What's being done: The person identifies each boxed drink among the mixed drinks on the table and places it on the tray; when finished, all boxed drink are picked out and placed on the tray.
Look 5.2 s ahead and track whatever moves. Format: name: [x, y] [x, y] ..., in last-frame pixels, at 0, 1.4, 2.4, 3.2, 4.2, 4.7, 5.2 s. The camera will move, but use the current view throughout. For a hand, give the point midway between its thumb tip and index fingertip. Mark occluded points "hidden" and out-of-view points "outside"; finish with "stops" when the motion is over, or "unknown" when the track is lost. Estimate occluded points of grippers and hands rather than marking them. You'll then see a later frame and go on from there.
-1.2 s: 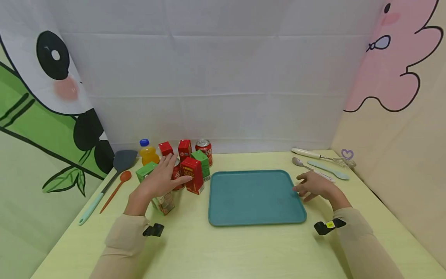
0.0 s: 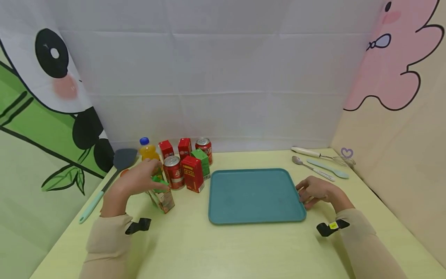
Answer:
green juice box: [163, 198] [163, 196] [203, 187] [236, 180] [251, 181] [255, 180] [261, 174]
left hand: [162, 177] [157, 187] [197, 170] [228, 169] [243, 178] [246, 177] [251, 172]

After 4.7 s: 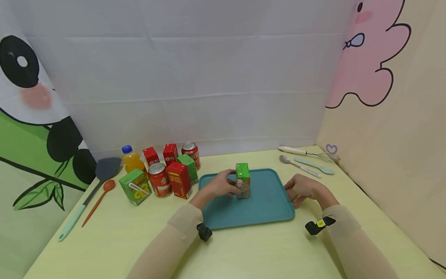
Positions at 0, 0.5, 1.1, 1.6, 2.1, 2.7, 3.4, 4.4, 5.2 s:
green juice box: [243, 181] [250, 173] [250, 168] [251, 168] [252, 164] stops
left hand: [234, 179] [240, 174] [239, 169] [237, 170] [222, 171] [190, 157] [172, 158] [174, 169] [175, 165]

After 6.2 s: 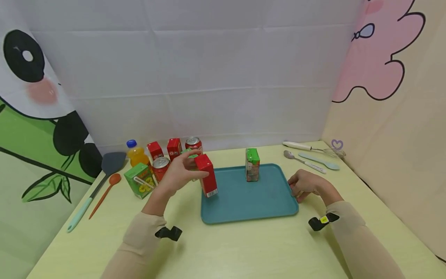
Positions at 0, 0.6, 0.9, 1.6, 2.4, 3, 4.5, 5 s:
red drink carton: [207, 175] [229, 180] [237, 182] [252, 178] [257, 177] stops
green juice box: [190, 154] [190, 154] [190, 154] [190, 154] [190, 154] [190, 154] [196, 162] [197, 163]
left hand: [199, 161] [222, 168] [230, 169] [247, 164] [252, 164] [250, 164] [191, 151] [189, 153]

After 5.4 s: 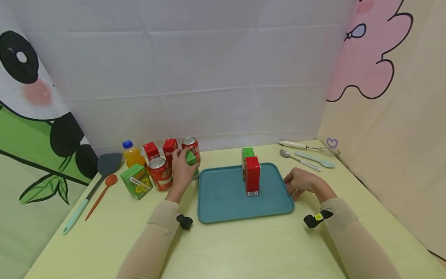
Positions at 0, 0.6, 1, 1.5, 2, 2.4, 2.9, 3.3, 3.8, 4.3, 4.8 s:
green juice box: [192, 162] [204, 167] [212, 172] [212, 170] [217, 170] [226, 167] [232, 166] stops
left hand: [188, 155] [202, 156] [210, 162] [206, 172] [211, 171] [218, 170] [224, 169] [225, 169] [226, 168] [219, 173] [179, 158]

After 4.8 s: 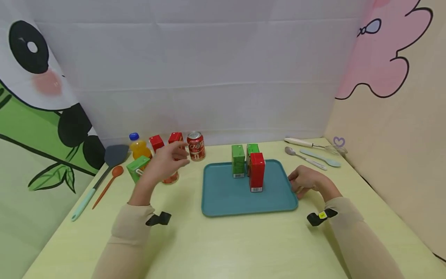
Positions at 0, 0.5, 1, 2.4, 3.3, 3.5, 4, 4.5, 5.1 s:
green juice box: [137, 168] [137, 168] [137, 168] [142, 176] [187, 173] [205, 169] [223, 165] [223, 162] [223, 161]
left hand: [184, 153] [132, 145] [127, 169] [138, 179] [181, 173] [201, 169] [217, 165] stops

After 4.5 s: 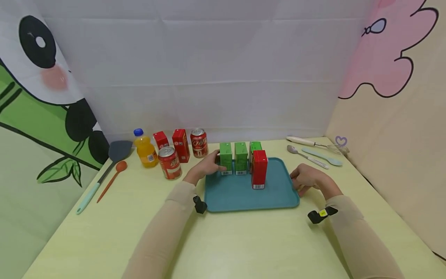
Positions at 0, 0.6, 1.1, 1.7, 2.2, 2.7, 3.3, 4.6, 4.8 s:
red drink carton: [181, 146] [181, 146] [181, 146] [181, 146] [181, 146] [183, 146] [185, 145] [198, 158] [199, 160]
left hand: [219, 159] [219, 159] [209, 160] [188, 141] [178, 131] [178, 134] [178, 136] [193, 153] [194, 154]

